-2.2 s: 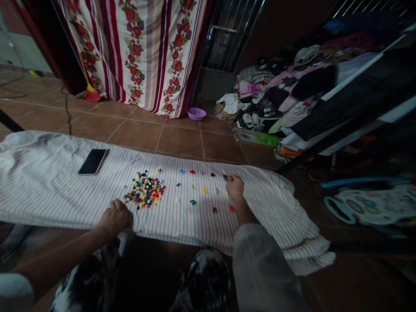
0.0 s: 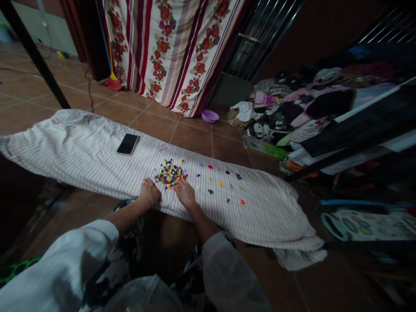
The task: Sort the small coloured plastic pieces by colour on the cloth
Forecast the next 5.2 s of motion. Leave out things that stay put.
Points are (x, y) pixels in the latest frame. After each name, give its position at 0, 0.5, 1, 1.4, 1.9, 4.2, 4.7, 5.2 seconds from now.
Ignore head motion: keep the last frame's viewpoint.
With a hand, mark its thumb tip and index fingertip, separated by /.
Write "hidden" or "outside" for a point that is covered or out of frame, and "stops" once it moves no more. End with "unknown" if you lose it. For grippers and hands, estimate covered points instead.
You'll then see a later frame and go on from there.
small dark grey plastic piece: hidden hidden hidden (179, 181) (185, 180) (243, 178) stops
right hand: (176, 187)/(174, 184) (175, 187)/(173, 184) (179, 184)/(175, 183) (181, 183)/(178, 181) (186, 185)/(183, 181) (244, 180)/(241, 177) (247, 182)/(243, 178) (232, 177)/(227, 173)

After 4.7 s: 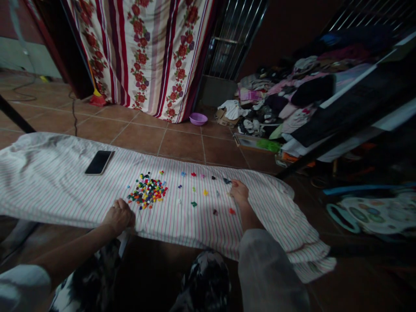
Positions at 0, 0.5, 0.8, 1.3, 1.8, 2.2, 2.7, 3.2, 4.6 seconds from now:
small dark grey plastic piece: hidden hidden hidden hidden hidden hidden hidden (152, 198) (229, 196)
left hand: (127, 214)/(124, 213) (129, 217)/(125, 211) (128, 216)/(125, 210) (132, 220)/(126, 208) (133, 219)/(127, 208) (134, 219)/(127, 207) (134, 219)/(128, 206) (134, 219)/(128, 207) (132, 197)/(129, 188)
right hand: (235, 185)/(230, 181) (215, 183)/(211, 179) (182, 192)/(177, 189) (157, 204)/(153, 202) (155, 201)/(152, 199) (154, 200)/(152, 199) (153, 200)/(152, 200) (153, 200)/(151, 200) (229, 197)/(228, 196)

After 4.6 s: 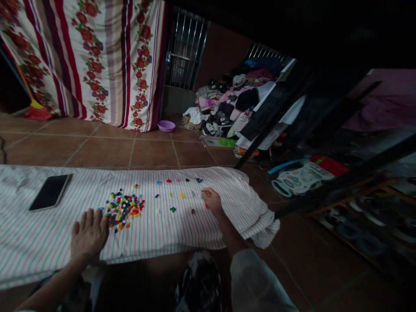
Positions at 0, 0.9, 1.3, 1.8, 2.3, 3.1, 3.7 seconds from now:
pile of mixed coloured plastic pieces: (124, 210) (124, 210) (124, 210) (124, 210) (124, 210) (130, 204) (133, 207)
small dark grey plastic piece: (202, 192) (201, 178) stops
left hand: (104, 220)/(99, 211) (104, 220)/(98, 212) (105, 220)/(99, 212) (105, 219)/(99, 211) (107, 218)/(99, 209) (126, 213)/(118, 195) (133, 202)/(134, 194)
right hand: (202, 193)/(201, 192) (204, 179)/(199, 177) (203, 180)/(198, 177) (196, 177)/(193, 173) (143, 223)/(140, 212) (148, 207)/(147, 197) (146, 207)/(145, 198)

